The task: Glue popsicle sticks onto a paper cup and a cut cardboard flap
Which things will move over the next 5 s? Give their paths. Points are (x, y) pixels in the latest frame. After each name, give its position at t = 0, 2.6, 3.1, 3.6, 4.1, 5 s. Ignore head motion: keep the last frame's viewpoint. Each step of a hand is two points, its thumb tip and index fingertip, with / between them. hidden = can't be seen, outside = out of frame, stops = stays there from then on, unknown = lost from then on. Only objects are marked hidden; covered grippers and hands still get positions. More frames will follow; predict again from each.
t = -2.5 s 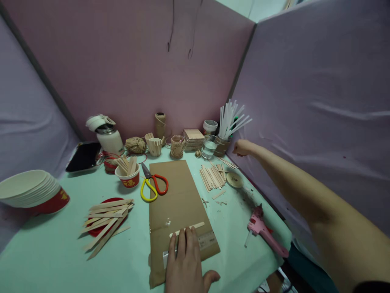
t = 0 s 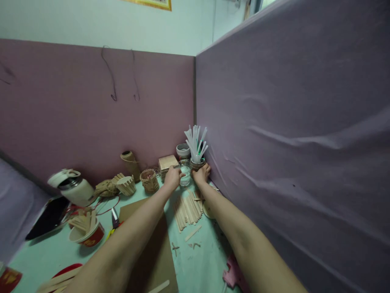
twine-wrapped jar of white straws: (197, 164) (196, 164) (194, 164) (198, 167) (197, 171) (196, 172)
green-handled pruning shears: (200, 151) (197, 200) stops
left hand: (184, 173)/(182, 175) (195, 146)/(194, 144) unknown
right hand: (194, 170)/(204, 163) (201, 168)/(203, 166) (192, 162)/(198, 153) (199, 159)/(198, 154) (200, 166)/(204, 162) (202, 173)/(201, 171)

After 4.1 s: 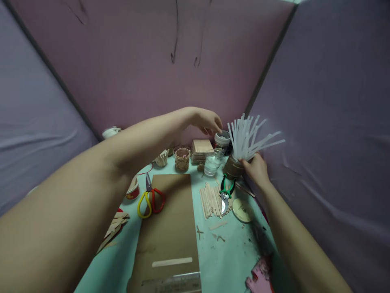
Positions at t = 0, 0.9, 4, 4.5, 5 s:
left hand: (217, 132)/(220, 127) (178, 158)/(181, 154) unknown
right hand: (240, 159)/(245, 155) (239, 167)/(239, 165) (240, 163)/(238, 161) (239, 163)/(238, 160) (237, 161)/(235, 159)

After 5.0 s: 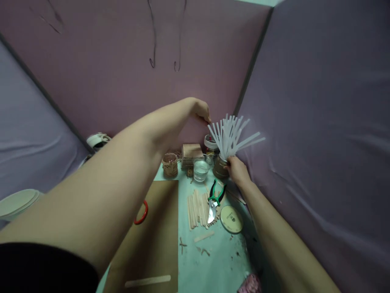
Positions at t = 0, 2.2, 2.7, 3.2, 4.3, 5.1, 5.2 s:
green-handled pruning shears: (214, 202) (246, 151) (239, 154) stops
red pen: (211, 124) (142, 246) (140, 245) (137, 246) (190, 290) (189, 277) (186, 278)
left hand: (215, 116)/(212, 121) (120, 250)/(134, 238) (117, 248)/(130, 237) (116, 248)/(126, 238) outside outside outside
right hand: (227, 166)/(225, 164) (258, 150)/(259, 150) (244, 151)/(248, 150) (218, 186)/(222, 182) (187, 284)/(183, 264) (188, 269)/(182, 260) (184, 270)/(180, 262)

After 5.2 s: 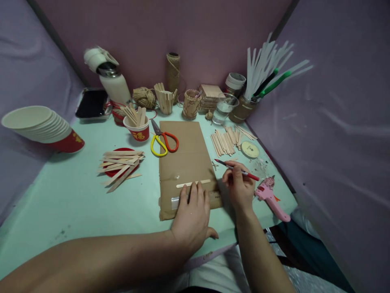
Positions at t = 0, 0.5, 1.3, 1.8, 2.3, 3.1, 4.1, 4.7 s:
red pen: (237, 169) (236, 171) (198, 170) (194, 170) (193, 170) (191, 172) (233, 198) (228, 201)
left hand: (221, 232)/(207, 190) (220, 234)/(210, 192) (219, 235)/(212, 192) (218, 234)/(211, 193) (219, 234)/(211, 195) (219, 234)/(211, 196) (219, 233)/(211, 192) (192, 184)/(193, 186)
right hand: (236, 164)/(227, 164) (234, 166)/(225, 165) (192, 170)/(190, 176) (187, 168)/(187, 174) (187, 169)/(186, 175) (185, 170)/(185, 177) (224, 200)/(219, 193) (218, 203)/(217, 193)

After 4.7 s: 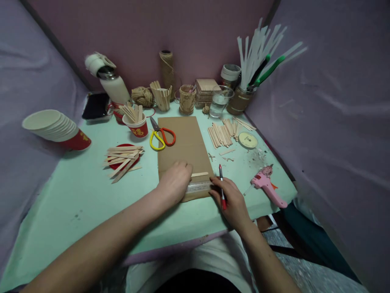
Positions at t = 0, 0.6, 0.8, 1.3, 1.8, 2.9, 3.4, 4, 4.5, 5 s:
red pen: (222, 188) (222, 187) (208, 189) (203, 188) (224, 181) (202, 171) (208, 174) stops
clear plastic ruler: (195, 187) (193, 189) (184, 193) (182, 191) (192, 192) (191, 164) stops
wooden popsicle stick: (195, 175) (193, 184) (184, 187) (182, 188) (190, 189) (187, 170) (191, 172) (192, 169) stops
left hand: (188, 174)/(189, 176) (186, 185)/(187, 191) (174, 181)/(178, 179) (176, 187)/(174, 187) (174, 194)/(175, 195) (186, 178)/(190, 177) (188, 179)/(191, 179) (190, 177)/(192, 177) stops
right hand: (213, 191)/(211, 181) (210, 193)/(209, 181) (200, 195)/(197, 184) (198, 190)/(190, 184) (211, 184)/(213, 173) (186, 175)/(192, 168) (192, 178)/(200, 170) stops

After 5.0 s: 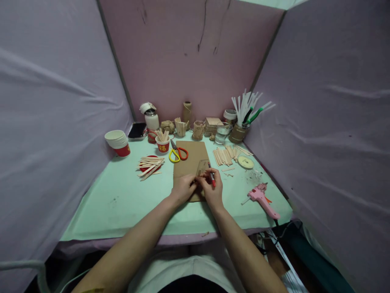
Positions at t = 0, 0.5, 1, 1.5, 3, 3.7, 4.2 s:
clear plastic ruler: (202, 171) (202, 171) (196, 167) (192, 169) (201, 172) (203, 170) (205, 172)
left hand: (197, 181)/(201, 182) (196, 182)/(201, 181) (197, 178)/(199, 179) (197, 176)/(195, 180) (196, 182)/(199, 184) (198, 188)/(195, 192) (199, 188)/(197, 188)

